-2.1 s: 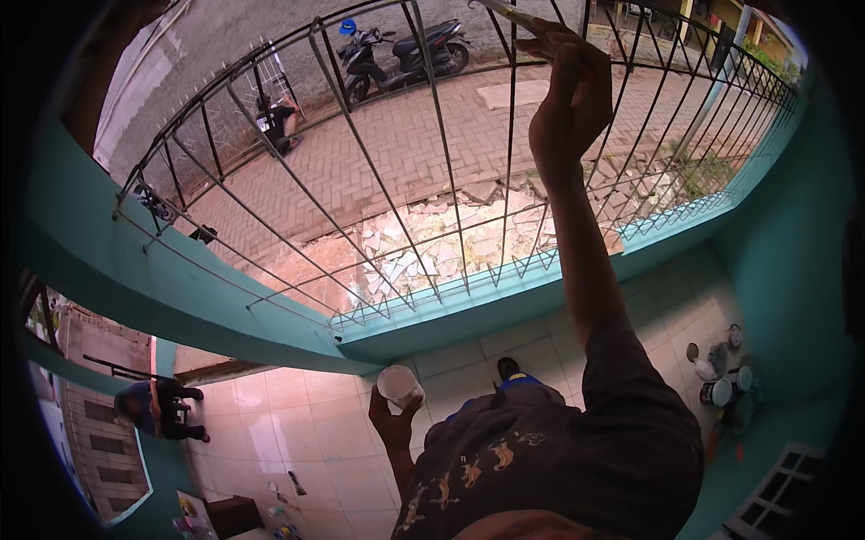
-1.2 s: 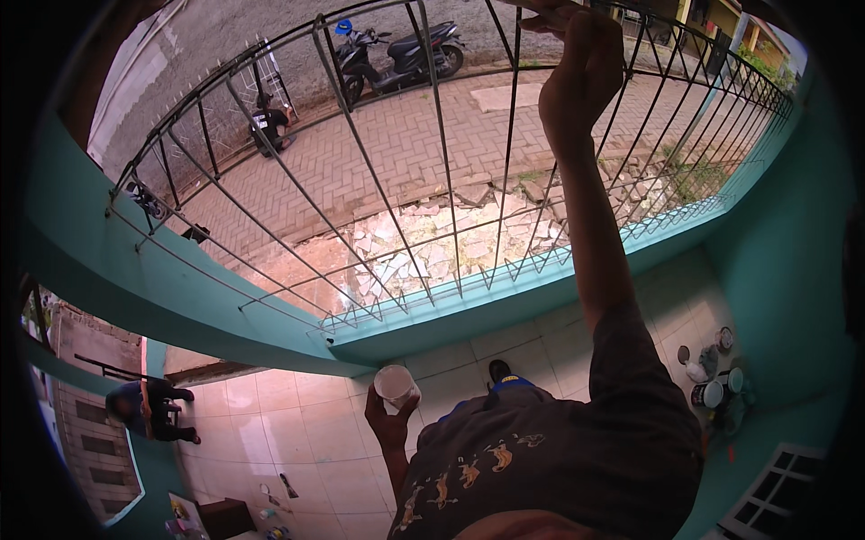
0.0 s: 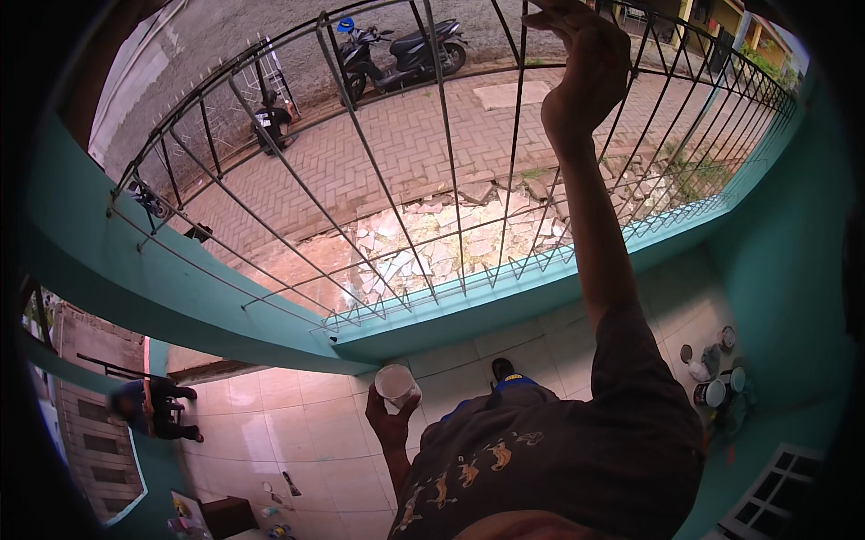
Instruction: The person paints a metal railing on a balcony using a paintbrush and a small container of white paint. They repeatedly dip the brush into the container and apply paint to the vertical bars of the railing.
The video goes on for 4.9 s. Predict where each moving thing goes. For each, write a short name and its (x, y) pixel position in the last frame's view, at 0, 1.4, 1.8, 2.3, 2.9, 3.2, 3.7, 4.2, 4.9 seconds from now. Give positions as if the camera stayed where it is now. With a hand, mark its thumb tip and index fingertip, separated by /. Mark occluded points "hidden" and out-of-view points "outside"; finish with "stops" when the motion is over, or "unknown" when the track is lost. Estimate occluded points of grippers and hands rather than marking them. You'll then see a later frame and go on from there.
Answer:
paintbrush with red-tipped handle: (551, 5) (537, 26) (534, 40) (545, 72) (518, 361) (483, 351) (574, 305) (607, 264) (596, 281)
small plastic cup of white paint: (396, 386) (396, 388) (398, 388) (392, 394) (421, 443) (398, 424) (483, 394) (532, 370) (520, 352)
left hand: (420, 396)/(388, 378) (420, 398)/(388, 379) (422, 397)/(389, 377) (416, 403)/(386, 383) (426, 437)/(403, 410) (419, 438)/(396, 409) (505, 405)/(476, 375) (553, 378)/(521, 360) (537, 366)/(512, 338)
right hand: (586, 32)/(572, 20) (564, 60)/(560, 46) (569, 83)/(562, 66) (596, 132)/(583, 108) (538, 343)/(537, 340) (514, 351)/(507, 350) (610, 313)/(603, 310) (646, 263)/(636, 259) (633, 277)/(622, 270)

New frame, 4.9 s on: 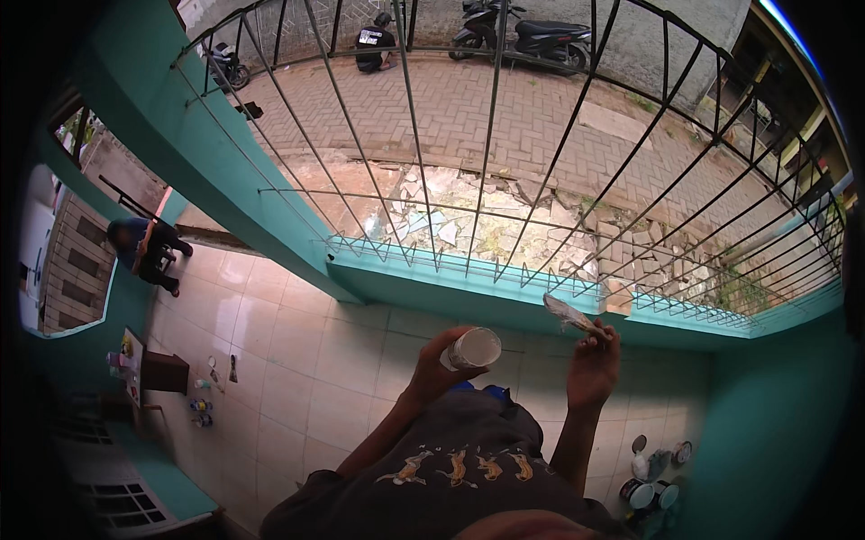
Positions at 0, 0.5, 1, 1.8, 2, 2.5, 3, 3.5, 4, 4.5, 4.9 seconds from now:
paintbrush with red-tipped handle: (581, 324) (534, 289) (471, 243) (427, 262) (416, 284) (400, 301) (394, 308) (393, 311) (394, 306) (392, 307) (403, 302)
small plastic cup of white paint: (473, 350) (424, 324) (394, 323) (381, 306) (382, 309) (394, 322) stops
left hand: (482, 372)/(473, 334) (434, 346)/(424, 306) (414, 338)/(387, 304) (403, 325)/(375, 290) (405, 327)/(380, 292) (407, 341)/(385, 301) stops
right hand: (618, 341)/(611, 327) (568, 308)/(559, 289) (497, 243)/(490, 229) (478, 245)/(465, 222) (460, 273)/(450, 255) (414, 306)/(404, 285) (404, 314)/(390, 295) (402, 322)/(391, 299) (397, 320)/(389, 293) (401, 319)/(391, 294) (425, 303)/(420, 276)

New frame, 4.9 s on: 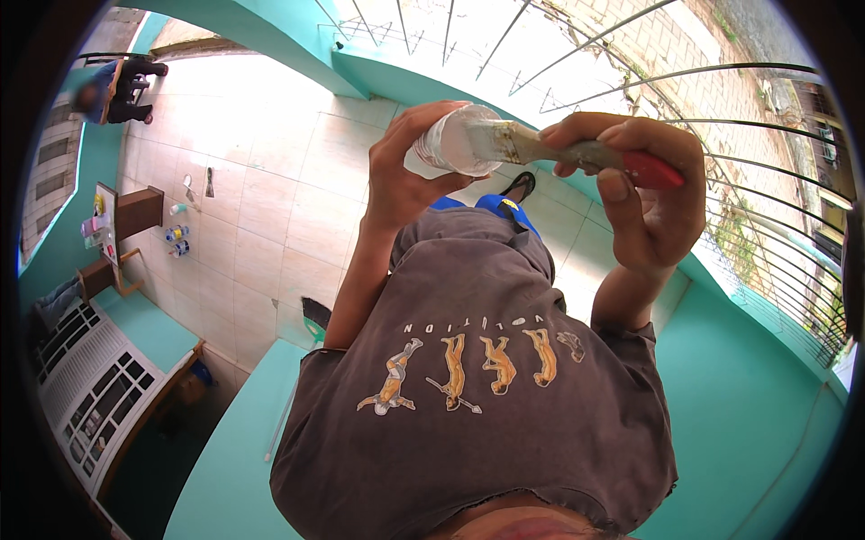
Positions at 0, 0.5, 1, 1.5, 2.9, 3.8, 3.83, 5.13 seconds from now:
paintbrush with red-tipped handle: (561, 150) (610, 147) (636, 151) (645, 169) (669, 195) (654, 174) (655, 171) hidden
small plastic cup of white paint: (461, 142) (477, 130) (495, 123) (504, 123) (508, 129) (494, 125) (497, 127) (541, 138)
left hand: (477, 170)/(458, 109) (499, 161)/(481, 100) (515, 156)/(496, 96) (525, 160)/(513, 94) (528, 169)/(508, 99) (522, 168)/(502, 99) (523, 168)/(503, 99) (553, 178)/(545, 116)
right hand: (605, 172)/(612, 123) (696, 200)/(707, 150) (699, 202)/(708, 166) (681, 207)/(708, 197) (734, 274)/(757, 242) (727, 250)/(743, 208) (722, 248)/(738, 206) unknown

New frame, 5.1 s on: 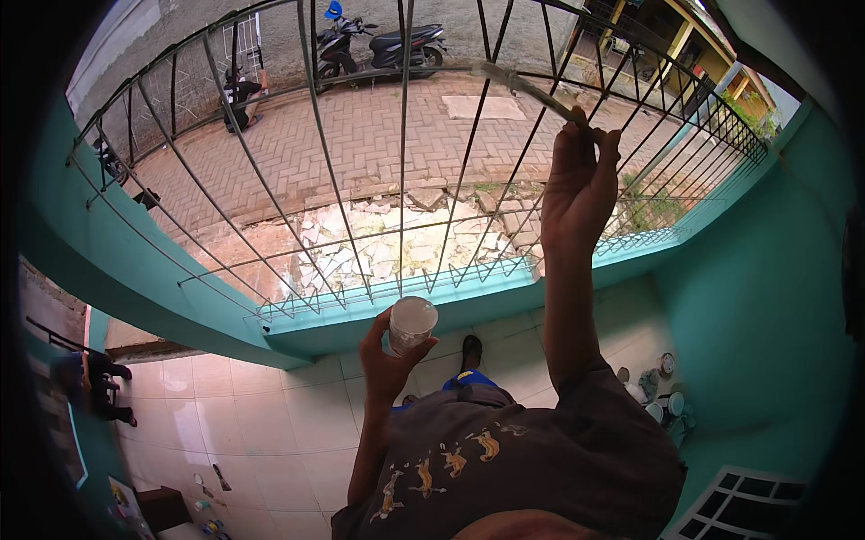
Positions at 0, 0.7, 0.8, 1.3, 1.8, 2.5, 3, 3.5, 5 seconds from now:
paintbrush with red-tipped handle: (546, 100) (578, 63) (576, 51) (569, 63) (580, 77) (508, 90) (547, 93) (543, 121) (526, 136)
small plastic cup of white paint: (411, 325) (394, 339) (393, 337) (392, 335) (391, 340) (390, 343) (390, 345) (392, 347) (388, 351)
left hand: (435, 342)/(404, 311) (417, 351)/(387, 328) (416, 349)/(387, 327) (416, 348)/(386, 325) (414, 353)/(382, 328) (410, 358)/(380, 332) (412, 359)/(380, 334) (413, 361)/(382, 335) (410, 363)/(379, 341)
right hand: (616, 144)/(593, 131) (626, 100)/(623, 87) (623, 91)/(622, 78) (613, 105)/(611, 89) (613, 114)/(625, 106) (500, 136)/(520, 131) (575, 130)/(588, 118) (574, 151)/(583, 142) (551, 168)/(563, 154)

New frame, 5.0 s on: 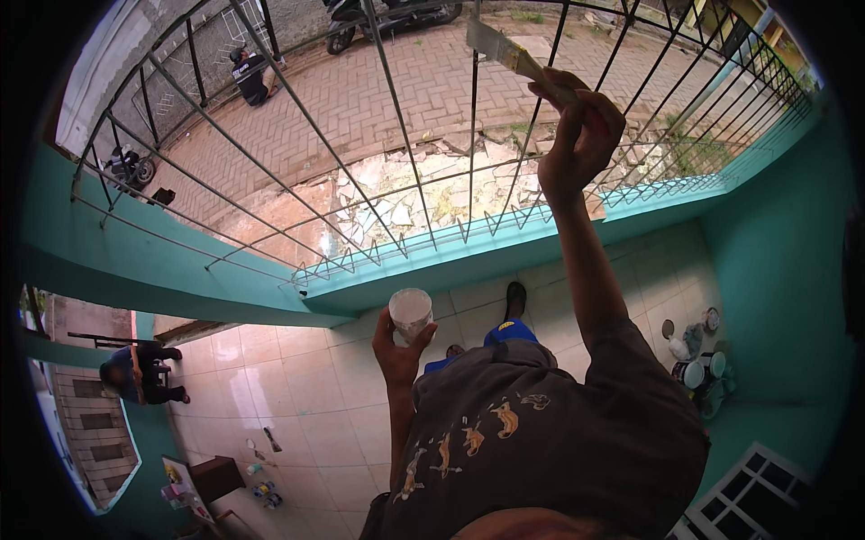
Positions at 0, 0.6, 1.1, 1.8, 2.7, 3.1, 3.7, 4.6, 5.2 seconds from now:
paintbrush with red-tipped handle: (534, 72) (551, 84) (513, 109) (507, 100) (497, 113) (499, 129) (496, 124) (503, 144) (483, 160)
right hand: (569, 108)/(583, 91) (577, 118)/(588, 106) (503, 154)/(521, 149) (522, 137)/(536, 122) (498, 159)/(512, 152) (512, 165)/(521, 155) (498, 167)/(510, 160) (517, 176)/(522, 164) (488, 198)/(497, 193)

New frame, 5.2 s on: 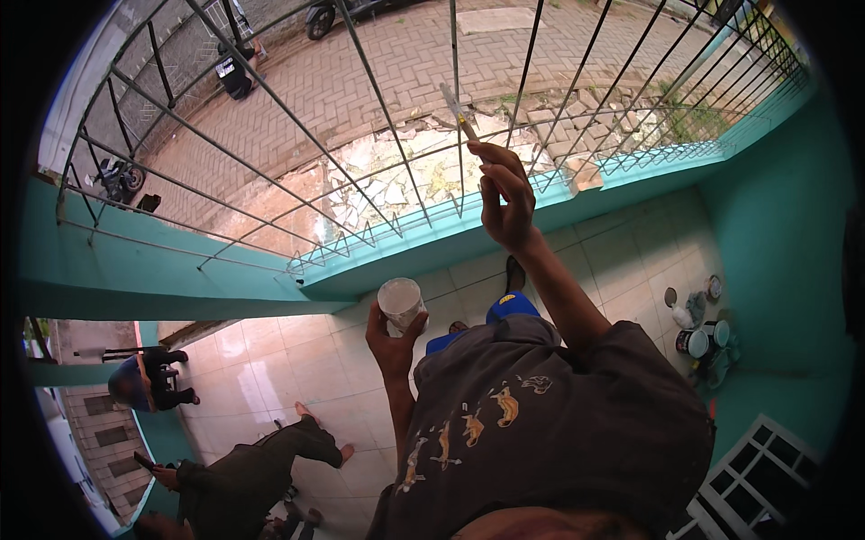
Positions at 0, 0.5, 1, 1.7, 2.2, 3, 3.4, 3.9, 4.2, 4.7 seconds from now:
paintbrush with red-tipped handle: (469, 131) (488, 118) (483, 118) (501, 102) (492, 92) (479, 76) (500, 31) (498, 35) (498, 34) (482, 65)
right hand: (477, 171)/(486, 164) (501, 157)/(507, 149) (504, 159)/(506, 150) (518, 142)/(521, 130) (519, 126)/(525, 110) (508, 119)/(516, 107) (523, 73)/(529, 55) (515, 71)/(522, 52) (524, 71)/(534, 52) (484, 118)/(500, 107)

